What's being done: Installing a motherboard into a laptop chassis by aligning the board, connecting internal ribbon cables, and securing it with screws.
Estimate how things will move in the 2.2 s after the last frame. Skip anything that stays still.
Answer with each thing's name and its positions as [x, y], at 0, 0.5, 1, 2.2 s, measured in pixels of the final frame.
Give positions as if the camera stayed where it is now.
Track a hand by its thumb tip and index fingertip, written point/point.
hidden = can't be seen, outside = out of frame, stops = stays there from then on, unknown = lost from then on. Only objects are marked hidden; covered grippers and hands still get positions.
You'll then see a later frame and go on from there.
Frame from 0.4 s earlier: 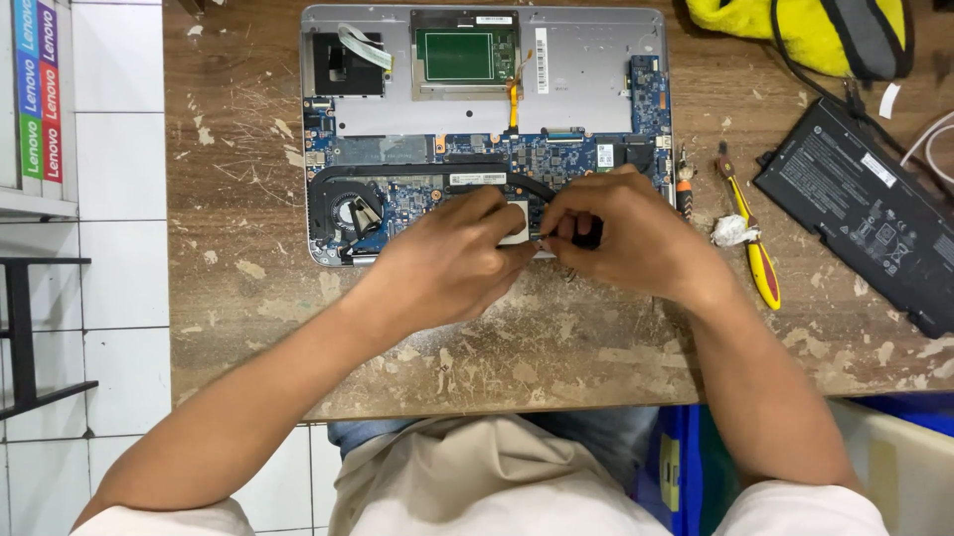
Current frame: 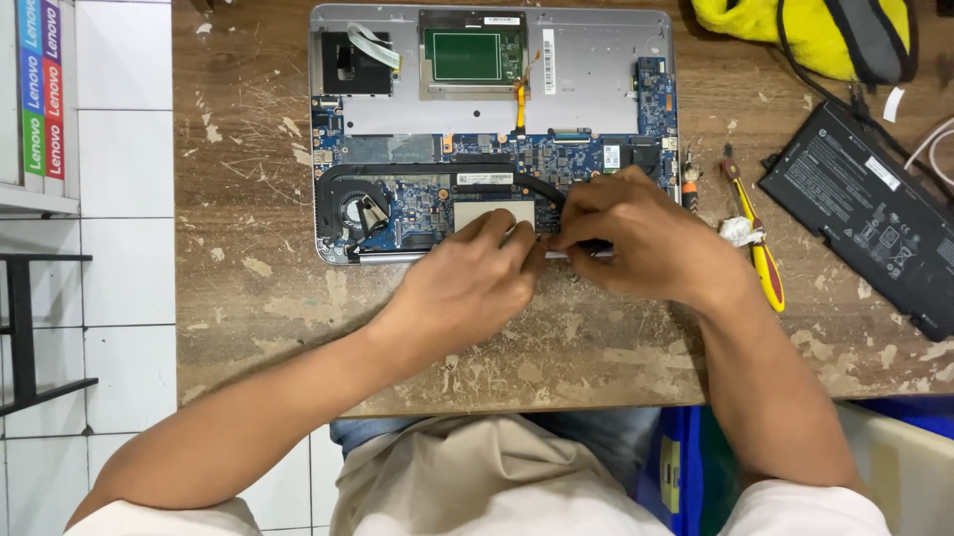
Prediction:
thin black laptop cable: [549, 243] [538, 247] [498, 247] [446, 245]
left hand: [513, 273]/[522, 263] [510, 280]/[505, 268] [462, 213]/[452, 215] [424, 271]/[429, 239]
right hand: [568, 258]/[556, 255] [570, 253]/[557, 233] [534, 268]/[528, 234] [461, 251]/[461, 247]

